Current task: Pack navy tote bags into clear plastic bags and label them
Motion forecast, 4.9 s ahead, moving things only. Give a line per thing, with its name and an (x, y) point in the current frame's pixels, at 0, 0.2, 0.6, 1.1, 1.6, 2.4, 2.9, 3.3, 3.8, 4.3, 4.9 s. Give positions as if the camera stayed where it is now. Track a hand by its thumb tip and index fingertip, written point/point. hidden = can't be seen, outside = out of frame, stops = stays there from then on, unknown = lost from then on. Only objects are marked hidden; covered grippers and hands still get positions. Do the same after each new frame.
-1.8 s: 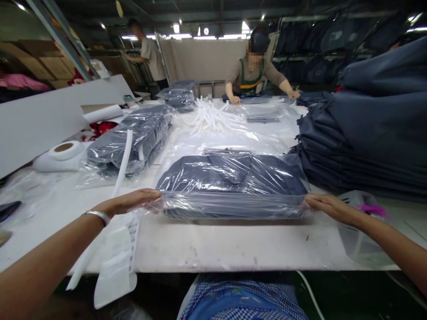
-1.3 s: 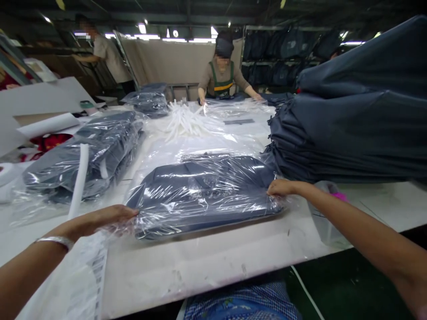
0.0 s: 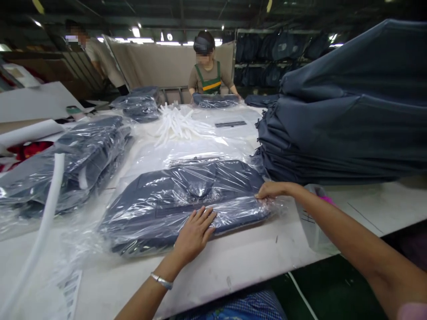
navy tote in clear plastic bag: (188, 204) (181, 206) (179, 206) (180, 206) (179, 206) (178, 205) (177, 206) (179, 205) (182, 204) stops
left hand: (212, 228)/(217, 212) (212, 228)/(217, 212) (211, 228)/(216, 211) (212, 227)/(216, 211) (212, 227)/(216, 211) (212, 227)/(216, 212) (212, 227)/(216, 211) (211, 227)/(215, 210) (205, 211)/(205, 198) (203, 208)/(202, 205) (203, 204)/(203, 198)
right hand: (255, 195)/(265, 200) (267, 179)/(265, 186) (280, 191)/(279, 189) (277, 190)/(274, 179) (255, 189)/(254, 189) (255, 187)/(251, 180) (255, 198)/(256, 198) (254, 198)/(255, 199) (255, 197)/(255, 198) (255, 195)/(255, 196) (251, 195)/(253, 194)

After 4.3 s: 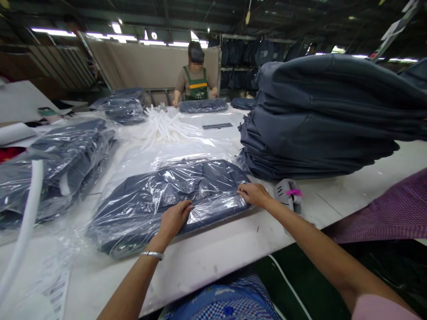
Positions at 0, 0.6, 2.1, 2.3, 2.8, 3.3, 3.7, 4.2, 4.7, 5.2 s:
navy tote in clear plastic bag: (173, 204) (174, 203) (182, 199) (182, 198) (175, 201) (169, 204) (166, 206) stops
left hand: (192, 207)/(191, 205) (192, 203)/(191, 198) (178, 204)/(171, 207) (174, 200)/(166, 204) (216, 214)/(218, 205) stops
right hand: (239, 192)/(240, 193) (237, 192)/(238, 192) (237, 193)/(240, 194) (237, 193)/(239, 194) (236, 193)/(240, 194) (244, 189)/(251, 186) (264, 178)/(262, 175) (307, 212)/(303, 214) (313, 237)/(310, 235) (311, 237)/(306, 237)

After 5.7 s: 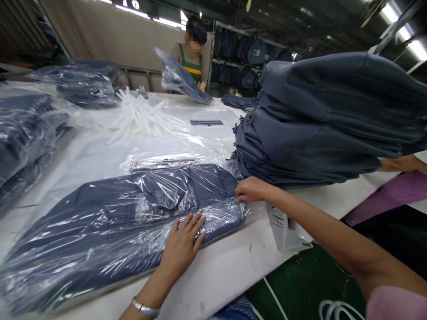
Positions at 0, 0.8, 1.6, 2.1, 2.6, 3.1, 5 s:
navy tote in clear plastic bag: (137, 228) (136, 226) (180, 210) (183, 208) (181, 209) (182, 207) (155, 213)
left hand: (203, 234)/(206, 218) (203, 234)/(206, 218) (119, 251)/(123, 233) (79, 259)/(89, 258) (89, 250)/(85, 259) (98, 245)/(82, 261) (90, 241)/(79, 251)
right hand: (239, 202)/(242, 199) (234, 190)/(238, 184) (207, 210)/(206, 194) (207, 211)/(205, 195) (208, 211)/(207, 196) (212, 206)/(207, 195) (302, 230)/(301, 228)

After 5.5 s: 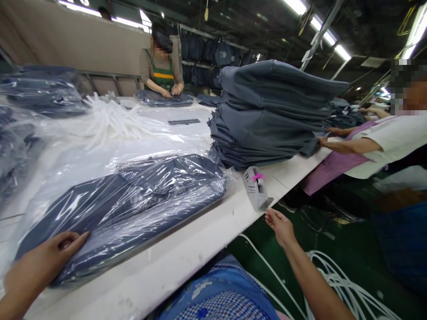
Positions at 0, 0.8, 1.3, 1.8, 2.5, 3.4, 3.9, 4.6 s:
navy tote in clear plastic bag: (149, 205) (156, 199) (149, 201) (150, 198) (161, 197) (158, 173) (131, 203) (157, 211)
right hand: (269, 210)/(267, 211) (161, 220)/(167, 220) (110, 233)/(115, 227) (99, 210)/(111, 207) (181, 222)/(182, 222) (164, 183)/(165, 168) (165, 161)/(166, 151) (128, 215)/(122, 212)

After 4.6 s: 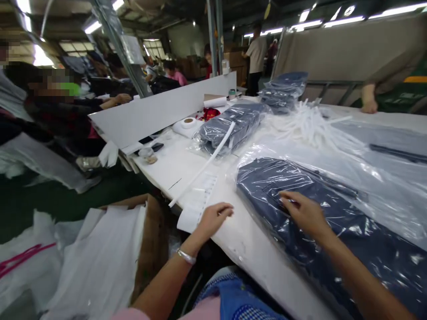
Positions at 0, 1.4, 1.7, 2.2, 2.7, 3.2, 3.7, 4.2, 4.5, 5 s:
white barcode label sheet: (199, 199) (202, 199) (201, 200) (196, 205) (199, 204) (203, 199) (206, 198) (208, 195) stops
left hand: (231, 210)/(233, 209) (203, 199)/(201, 188) (197, 194)/(197, 194) (161, 279)/(167, 268) (187, 216)/(184, 210) (194, 204)/(192, 196) (196, 206)/(194, 198) (205, 215)/(207, 211) (205, 213)/(207, 211) (205, 213)/(207, 205)
right hand: (284, 200)/(280, 194) (212, 198)/(212, 186) (212, 199)/(211, 187) (213, 199)/(210, 188) (213, 202)/(209, 195) (205, 221)/(205, 215) (205, 216)/(207, 216) (207, 216)/(207, 216) (207, 215)/(206, 215) (207, 218)/(204, 210)

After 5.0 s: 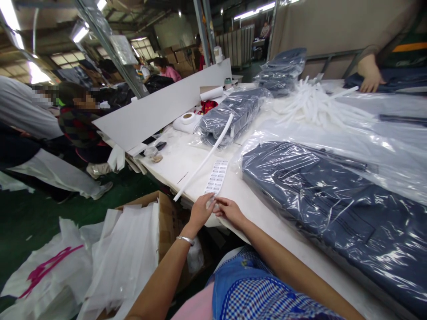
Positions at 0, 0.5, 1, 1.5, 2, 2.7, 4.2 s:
white barcode label sheet: (215, 182) (213, 185) (210, 190) (202, 172) (218, 179) stops
left hand: (214, 202)/(215, 194) (203, 193)/(203, 186) (211, 200)/(206, 189) (189, 183)/(190, 175) (214, 184)/(216, 182) (219, 197)/(222, 185) (211, 187)/(208, 183)
right hand: (217, 206)/(213, 199) (218, 201)/(218, 192) (211, 197)/(215, 182) (219, 187)/(219, 183) (219, 198)/(219, 198) stops

